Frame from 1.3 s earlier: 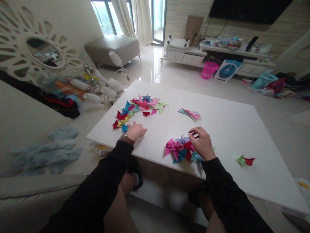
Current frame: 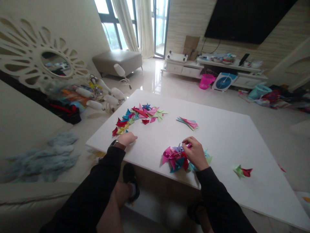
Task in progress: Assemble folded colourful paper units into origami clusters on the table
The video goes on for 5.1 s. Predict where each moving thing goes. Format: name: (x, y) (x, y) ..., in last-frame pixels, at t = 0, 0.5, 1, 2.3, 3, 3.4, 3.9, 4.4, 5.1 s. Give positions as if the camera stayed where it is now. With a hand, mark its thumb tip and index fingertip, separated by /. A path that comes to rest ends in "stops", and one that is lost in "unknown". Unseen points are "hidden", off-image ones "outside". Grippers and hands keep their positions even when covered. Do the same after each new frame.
blue folded paper unit: (146, 133) (160, 132) (187, 137) (185, 141) (191, 140) (221, 151) (237, 163) (241, 166) (244, 167)
right hand: (184, 143)/(182, 145) (180, 144)/(179, 145) (187, 140)/(190, 137) (187, 143)/(187, 139) (195, 144)/(193, 144) (225, 156)/(223, 157) (239, 170)/(238, 171) (238, 165)/(243, 167) (207, 145)/(208, 148)

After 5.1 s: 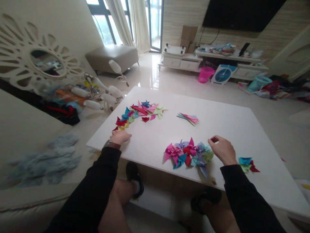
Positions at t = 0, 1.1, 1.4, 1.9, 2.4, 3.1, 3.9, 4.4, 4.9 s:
yellow folded paper unit: (121, 129) (189, 136) (192, 135) (192, 133) (193, 133) (192, 134) (192, 134) (192, 134) (191, 137)
left hand: (131, 135)/(123, 134) (184, 137)/(185, 134) (190, 137)/(187, 135) (191, 134)/(186, 131) (191, 134)/(186, 131) (192, 135)/(187, 134) (191, 135)/(187, 134) (191, 135)/(187, 133) (191, 137)/(187, 135)
right hand: (209, 141)/(210, 143) (191, 137)/(191, 138) (195, 135)/(195, 137) (193, 136)/(194, 134) (193, 136)/(195, 134) (192, 136)/(193, 135) (192, 136)/(193, 135) (192, 136)/(194, 136) (191, 136)/(191, 137)

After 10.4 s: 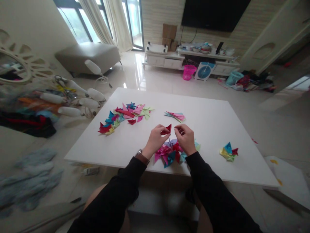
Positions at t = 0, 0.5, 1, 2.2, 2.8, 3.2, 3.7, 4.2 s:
red folded paper unit: (169, 129) (177, 135) (176, 136) (228, 155) (228, 156) stops
yellow folded paper unit: (110, 131) (110, 131) (110, 131) (110, 131) (110, 131) (110, 131) (109, 133) (134, 122)
left hand: (170, 134)/(170, 134) (174, 139)/(173, 136) (172, 141)/(174, 136) (172, 133)/(174, 130) (145, 131)/(142, 127) (123, 136)/(115, 133) (123, 137)/(117, 135) (143, 134)/(138, 130)
right hand: (176, 129)/(174, 130) (178, 135)/(176, 134) (175, 138)/(174, 138) (228, 158)/(229, 158) (205, 146)/(207, 146) (192, 143)/(194, 144) (189, 142)/(192, 144) (186, 141)/(186, 143)

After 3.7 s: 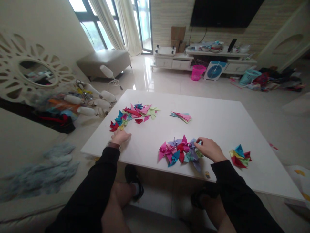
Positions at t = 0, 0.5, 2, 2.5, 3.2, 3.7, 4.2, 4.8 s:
yellow folded paper unit: (118, 131) (140, 121) (177, 131) (178, 135) (179, 134) (180, 136) stops
left hand: (131, 135)/(125, 133) (148, 133)/(144, 129) (181, 137)/(177, 129) (181, 141)/(181, 134) (181, 141)/(181, 133) (180, 143)/(181, 135) (180, 142)/(180, 134) (179, 139)/(178, 136)
right hand: (194, 143)/(197, 145) (190, 142)/(191, 143) (182, 132)/(183, 134) (181, 135)/(182, 134) (182, 139)/(179, 139) (182, 140)/(180, 140) (182, 138)/(181, 139) (180, 139)/(179, 139)

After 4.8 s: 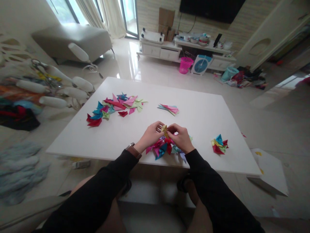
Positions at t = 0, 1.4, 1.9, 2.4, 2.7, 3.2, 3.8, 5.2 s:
yellow folded paper unit: (165, 129) (163, 129) (168, 126) (167, 125) (167, 125) (169, 124) (212, 129) (193, 140)
left hand: (166, 132)/(165, 128) (166, 131)/(165, 128) (166, 130)/(165, 128) (168, 130)/(163, 125) (170, 131)/(165, 125) (169, 131)/(164, 124) (166, 128)/(163, 124) (136, 122)/(137, 117)
right hand: (167, 132)/(166, 132) (166, 131)/(167, 128) (171, 127)/(173, 126) (169, 127)/(172, 127) (168, 128)/(171, 127) (169, 127)/(172, 127) (213, 130)/(213, 130) unknown

